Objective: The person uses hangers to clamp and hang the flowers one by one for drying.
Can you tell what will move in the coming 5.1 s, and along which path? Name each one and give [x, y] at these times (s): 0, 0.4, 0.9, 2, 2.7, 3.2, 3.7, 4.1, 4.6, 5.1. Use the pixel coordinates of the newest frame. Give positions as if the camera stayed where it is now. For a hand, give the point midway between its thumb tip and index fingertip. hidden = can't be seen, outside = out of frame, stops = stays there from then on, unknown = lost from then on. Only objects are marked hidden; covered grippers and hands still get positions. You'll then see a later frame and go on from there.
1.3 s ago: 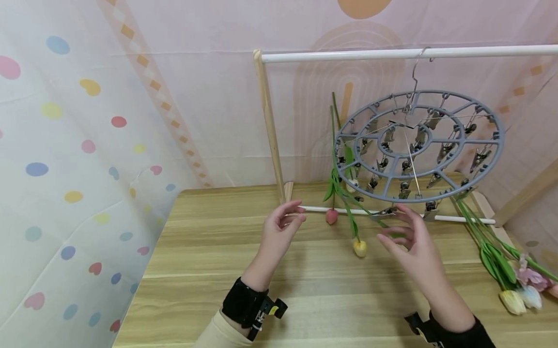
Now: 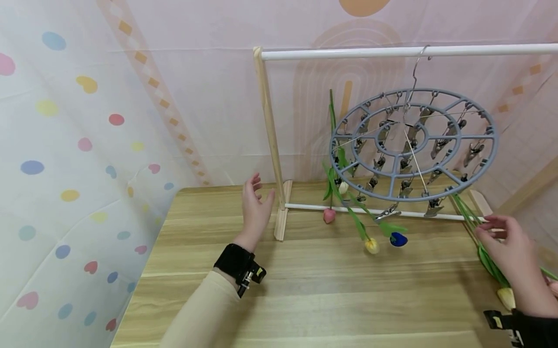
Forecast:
pale blue tulip: hidden hidden hidden [485, 240] [492, 231] [498, 219] [501, 214] [500, 210] [497, 207] [500, 204]
left hand: [254, 181] [254, 172] [262, 167] [267, 165] [269, 167] [270, 167] [269, 168] [269, 168] [262, 163] [264, 173]
right hand: [464, 223] [464, 224] [466, 234] [466, 232] [475, 224] [482, 218] [484, 208] [485, 204] [481, 202] [480, 202]

